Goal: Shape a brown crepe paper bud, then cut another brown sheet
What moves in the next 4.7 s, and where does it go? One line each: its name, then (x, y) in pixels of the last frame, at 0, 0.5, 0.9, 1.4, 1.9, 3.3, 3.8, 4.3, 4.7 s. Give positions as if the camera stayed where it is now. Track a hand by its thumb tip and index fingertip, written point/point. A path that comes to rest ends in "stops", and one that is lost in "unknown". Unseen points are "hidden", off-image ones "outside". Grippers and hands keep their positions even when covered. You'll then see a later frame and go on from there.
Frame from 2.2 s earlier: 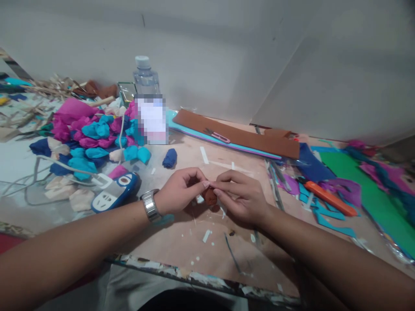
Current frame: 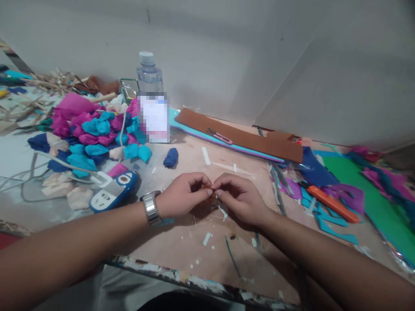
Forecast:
brown crepe paper bud: (210, 192) (203, 197) (204, 185) (207, 186) (205, 185) (206, 183) (206, 183) (204, 184) (207, 178)
left hand: (216, 193)/(210, 194) (218, 190)/(210, 193) (221, 193)/(217, 187) (220, 200)/(220, 181) (219, 196)/(218, 183) (221, 197)/(214, 179) (221, 197)/(214, 181) (220, 199)/(216, 180) (219, 192)/(209, 168)
right hand: (215, 191)/(212, 190) (212, 199)/(210, 197) (215, 193)/(214, 194) (216, 190)/(217, 191) (217, 190)/(215, 188) (214, 197)/(221, 197) (216, 194)/(223, 194) (222, 188)/(219, 190) (221, 190)/(217, 191)

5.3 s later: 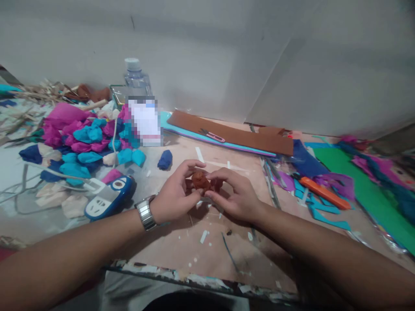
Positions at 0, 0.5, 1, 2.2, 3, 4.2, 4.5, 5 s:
brown crepe paper bud: (200, 181) (203, 175) (208, 171) (206, 172) (207, 176) (217, 187) (221, 183) (216, 189)
left hand: (204, 193)/(205, 167) (205, 187)/(202, 165) (207, 185)/(205, 184) (206, 185)/(200, 180) (208, 191)/(194, 176) (207, 189)/(197, 178) (210, 188)/(207, 193) (206, 188)/(203, 195)
right hand: (207, 193)/(207, 181) (207, 189)/(208, 186) (210, 184)/(214, 180) (211, 187)/(207, 188) (209, 186)/(218, 185) (204, 189)/(205, 187) (207, 185)/(209, 183) (207, 189)/(207, 188)

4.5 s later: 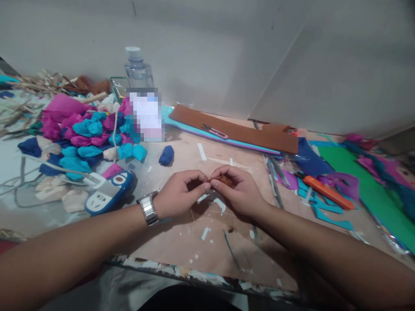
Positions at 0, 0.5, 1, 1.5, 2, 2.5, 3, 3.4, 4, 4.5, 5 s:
brown crepe paper bud: (224, 181) (219, 186) (218, 187) (220, 185) (219, 185) (224, 185) (226, 186) (221, 184) (223, 185) (220, 183) (217, 181)
left hand: (213, 185)/(210, 190) (209, 185)/(206, 191) (210, 183)/(205, 191) (209, 182)/(206, 187) (209, 182)/(204, 188) (210, 184)/(210, 183) (210, 184)/(208, 187) (208, 182)/(207, 185) (209, 183)/(208, 185) (208, 178)/(206, 183) (208, 174)/(201, 183)
right hand: (210, 182)/(211, 179) (210, 186)/(209, 185) (208, 190)/(205, 183) (209, 188)/(208, 179) (207, 190)/(208, 182) (211, 188)/(212, 186) (212, 188)/(218, 190) (211, 186)/(210, 183) (211, 184)/(211, 184) (209, 185)/(212, 179) (209, 187)/(206, 176)

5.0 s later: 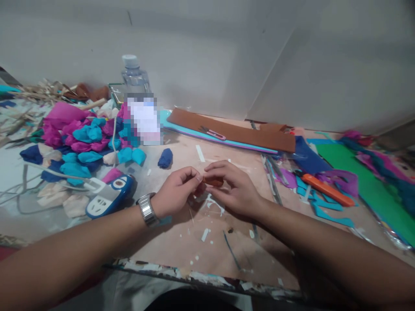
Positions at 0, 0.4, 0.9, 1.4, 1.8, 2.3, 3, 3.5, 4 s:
left hand: (206, 176)/(200, 185) (205, 179)/(199, 191) (205, 186)/(202, 194) (206, 191)/(203, 196) (212, 185)/(206, 195) (207, 186)/(199, 197) (209, 187)/(202, 197) (206, 190)/(202, 204) (208, 186)/(199, 204)
right hand: (208, 188)/(204, 178) (207, 190)/(201, 182) (210, 192)/(201, 187) (208, 193)/(206, 178) (207, 187)/(210, 173) (205, 190)/(210, 178) (208, 187)/(213, 168) (204, 193)/(203, 184) (206, 193)/(206, 184)

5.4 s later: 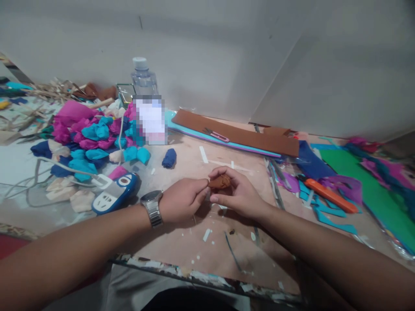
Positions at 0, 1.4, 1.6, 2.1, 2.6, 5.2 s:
brown crepe paper bud: (220, 182) (223, 176) (223, 176) (227, 171) (135, 144) (105, 161)
left hand: (212, 190)/(206, 200) (211, 184)/(206, 196) (211, 185)/(206, 196) (213, 197)/(206, 206) (220, 238)/(203, 232) (205, 170)/(215, 166)
right hand: (209, 200)/(211, 178) (214, 185)/(220, 161) (213, 186)/(219, 161) (218, 181)/(229, 162) (131, 153)/(143, 142) unknown

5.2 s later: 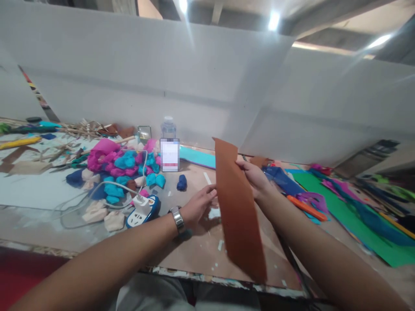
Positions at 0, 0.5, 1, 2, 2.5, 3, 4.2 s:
brown crepe paper sheet: hidden (214, 210) (219, 213) (227, 215) (227, 216) (227, 215) (233, 216)
small pink-handled snips: hidden (235, 181) (236, 189) (235, 193) (235, 194) (236, 195) hidden
left hand: (218, 189)/(222, 187) (219, 196)/(218, 194) (221, 201)/(217, 201) (225, 196)/(221, 201) (226, 197)/(222, 203) (226, 197)/(222, 193) (220, 197)/(209, 183)

